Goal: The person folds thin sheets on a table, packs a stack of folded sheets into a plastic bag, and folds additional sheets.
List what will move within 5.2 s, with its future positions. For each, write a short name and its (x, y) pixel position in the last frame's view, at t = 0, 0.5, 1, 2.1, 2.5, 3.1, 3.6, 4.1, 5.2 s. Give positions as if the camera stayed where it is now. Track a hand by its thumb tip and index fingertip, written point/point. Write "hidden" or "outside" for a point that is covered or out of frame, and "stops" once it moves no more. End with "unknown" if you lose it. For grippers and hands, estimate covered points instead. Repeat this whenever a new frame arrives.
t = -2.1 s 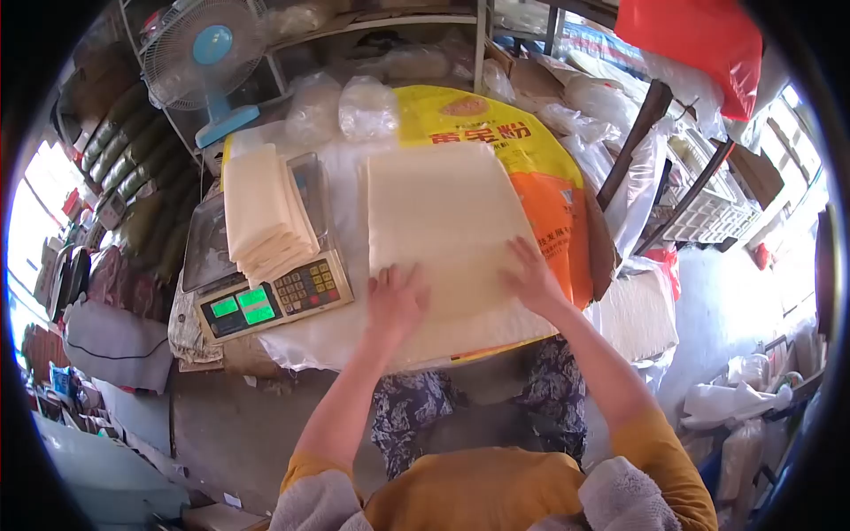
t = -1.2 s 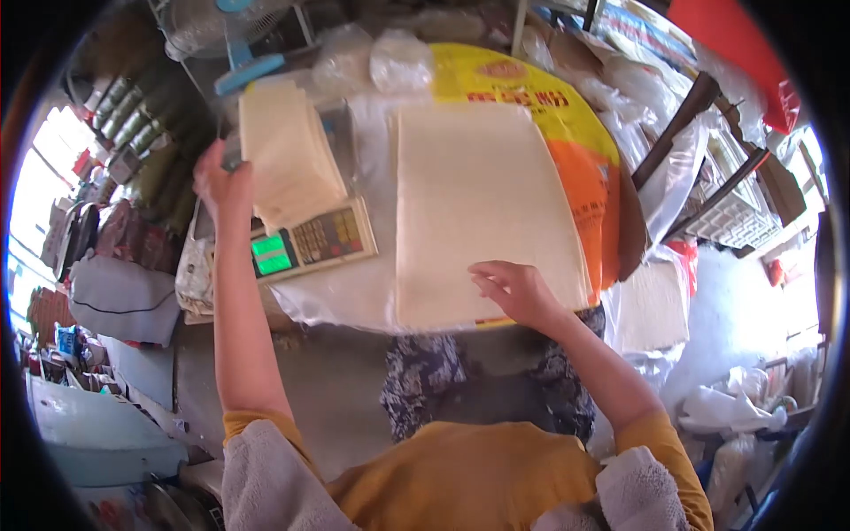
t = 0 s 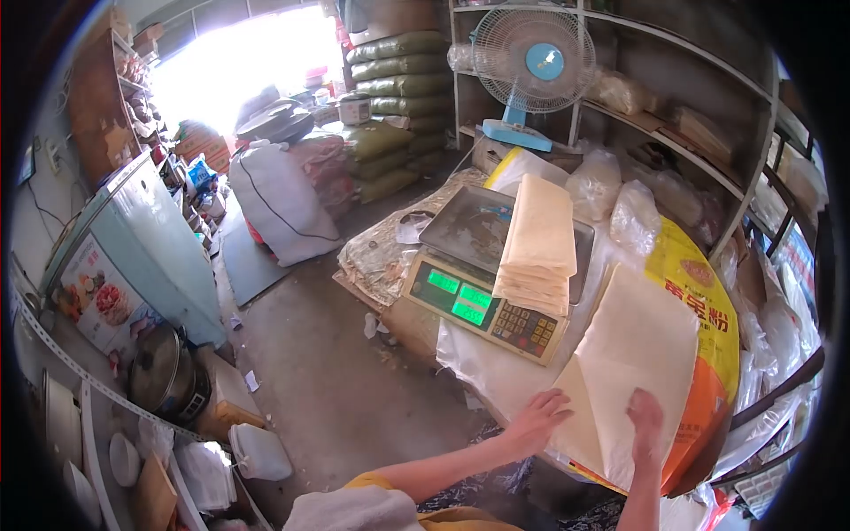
thin cream sheet: (640, 358) (688, 334) (647, 386) (641, 396) (635, 397) (616, 413) (620, 413) (619, 418) (572, 432)
left hand: (557, 425)/(572, 401) (598, 419)/(592, 381) (584, 406)/(593, 377) (591, 431)/(604, 399) (575, 430)/(590, 406) (568, 408)/(572, 384) (575, 434)/(591, 404) (579, 402)/(568, 388) (560, 481)/(565, 440)
right hand: (637, 403)/(635, 392) (743, 322)/(737, 314) (600, 467)/(603, 435) (672, 432)/(680, 426) (637, 443)/(651, 423) (631, 481)/(629, 462) (639, 443)/(667, 424) (643, 464)/(652, 457) (589, 472)/(603, 457)

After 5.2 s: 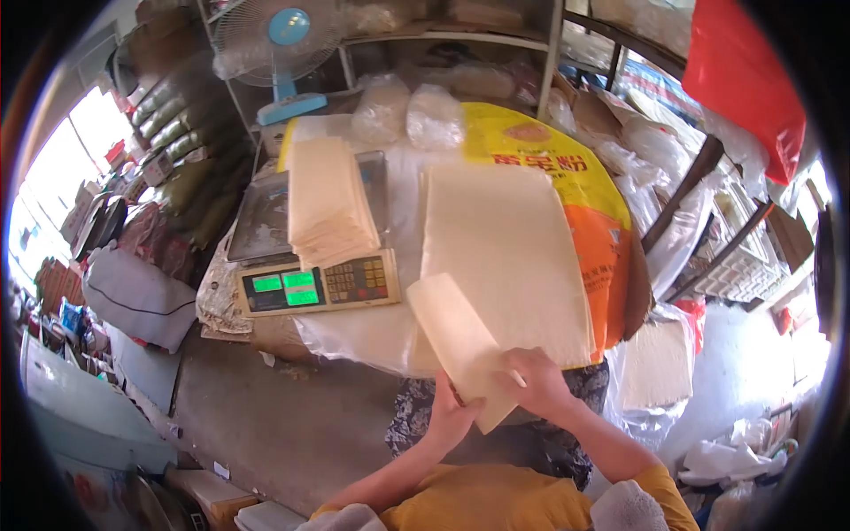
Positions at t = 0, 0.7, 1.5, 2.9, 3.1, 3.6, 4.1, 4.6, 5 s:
thin cream sheet: (461, 348) (315, 171) stops
thin cream sheet: (502, 252) (502, 252) (493, 266) (491, 254) (494, 249) (558, 214) (519, 290) (510, 265) (522, 275)
left hand: (482, 398)/(459, 359) (293, 206)/(276, 179) (425, 348)/(416, 335) (448, 341)/(439, 319) (478, 337)/(459, 304) (487, 347)/(466, 305) (426, 344)/(425, 335) (482, 342)/(475, 312) (447, 331)/(452, 317)
right hand: (503, 375)/(509, 353) (513, 354)/(508, 344) (455, 346)/(456, 342) (506, 302)/(511, 298) (498, 315)/(499, 309) (564, 303)/(550, 272) (594, 357)/(595, 350) (552, 268)/(549, 245) (512, 322)/(509, 292)

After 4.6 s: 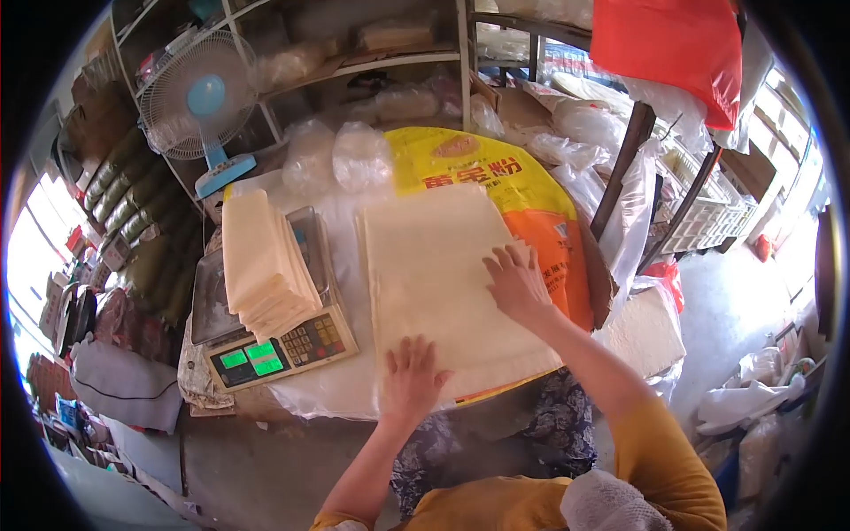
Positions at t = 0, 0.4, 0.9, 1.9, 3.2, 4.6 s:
thin cream sheet: (452, 295) (461, 304) (447, 332) (454, 330) (257, 250) (253, 243)
thin cream sheet: (425, 210) (425, 210) (425, 210) (425, 210) (425, 210) (442, 282)
left hand: (446, 373)/(431, 346) (406, 373)/(407, 358) (402, 393)/(399, 372) (417, 338)/(405, 312) (235, 272)/(222, 246) (450, 368)/(424, 340)
right hand: (498, 284)/(490, 262) (468, 349)/(457, 321) (511, 368)/(502, 359) (502, 314)/(514, 298) (459, 362)/(452, 347) (489, 348)/(466, 332)

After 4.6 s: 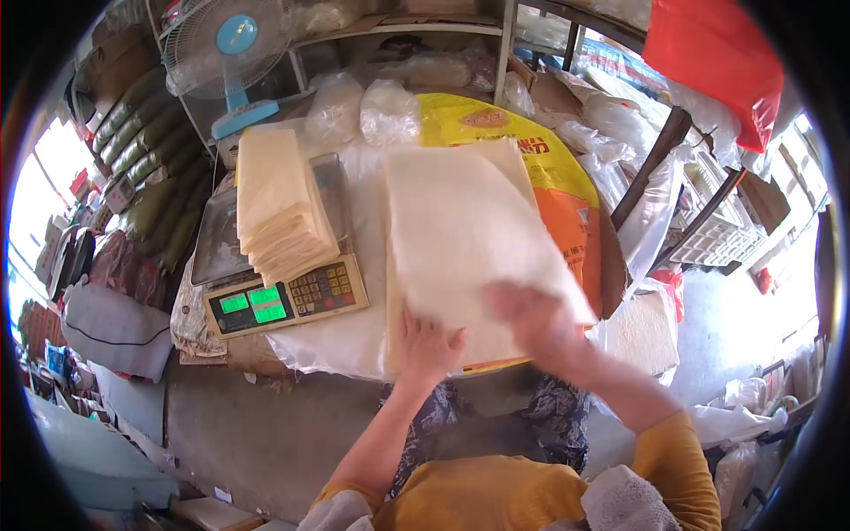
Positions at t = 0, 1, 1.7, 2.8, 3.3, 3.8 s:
thin cream sheet: (478, 239) (469, 277) (455, 267) (470, 284) (472, 282) (474, 293)
left hand: (464, 334)/(439, 302) (411, 353)/(415, 343) (442, 328)/(430, 297) (427, 311)/(413, 284) (448, 336)/(436, 295) (425, 326)/(391, 283)
right hand: (514, 314)/(494, 294) (616, 357)/(578, 320) (517, 277)/(516, 248) (527, 297)/(538, 304) (529, 298)/(542, 305) (536, 310)/(541, 307)

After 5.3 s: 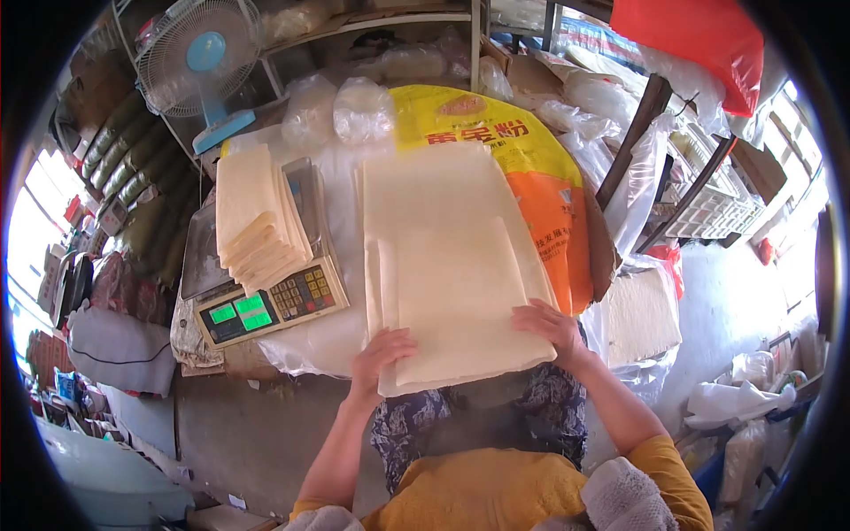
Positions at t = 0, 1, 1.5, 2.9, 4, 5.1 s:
thin cream sheet: (454, 312) (450, 278) (445, 273) (237, 192) stops
thin cream sheet: (432, 186) (432, 186) (432, 186) (429, 259) (441, 186) (441, 257)
left hand: (411, 365)/(412, 355) (393, 290)/(383, 274) (415, 282)/(408, 255) (350, 343)/(336, 324) (426, 339)/(411, 308) (358, 284)/(350, 275)
right hand: (526, 334)/(519, 324) (514, 277)/(524, 276) (493, 265)/(499, 232) (412, 363)/(414, 359) (503, 236)/(482, 204) (528, 260)/(530, 248)

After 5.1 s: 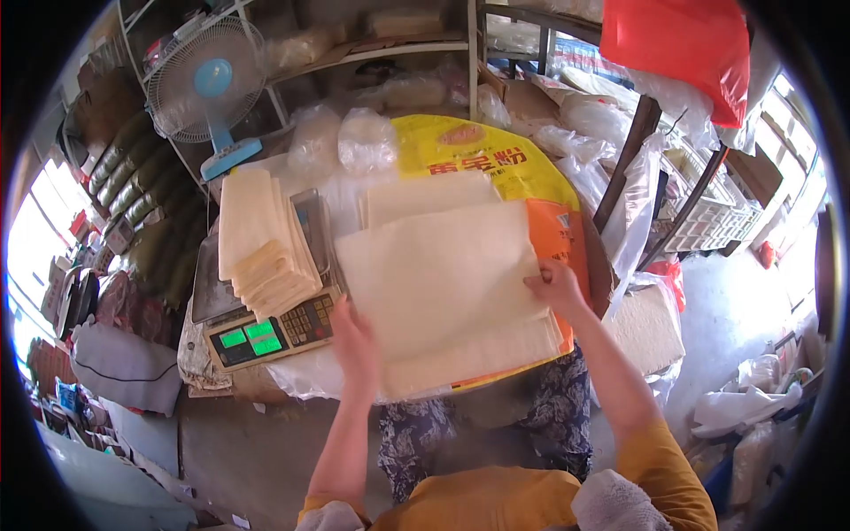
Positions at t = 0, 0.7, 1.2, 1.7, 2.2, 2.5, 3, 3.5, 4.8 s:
thin cream sheet: (445, 285) (449, 287) (453, 330) (447, 310) (450, 303) (443, 309) (242, 190) (241, 222) (241, 222)
thin cream sheet: (428, 194) (428, 194) (428, 194) (428, 194) (428, 194) (428, 194) (428, 194) (428, 194) (449, 265)
left hand: (367, 312)/(358, 303) (400, 351)/(391, 327) (389, 366)/(373, 339) (417, 355)/(412, 331) (406, 314)/(387, 301) (393, 334)/(367, 319) (235, 238)/(213, 207) (258, 281)/(218, 264) (443, 353)/(419, 324)
right hand: (528, 285)/(530, 273) (473, 322)/(460, 294) (509, 359)/(503, 349) (494, 331)/(490, 284) (506, 293)/(518, 279) (498, 320)/(498, 295) (485, 358)/(478, 331) (446, 375)/(438, 366) (499, 315)/(478, 292)

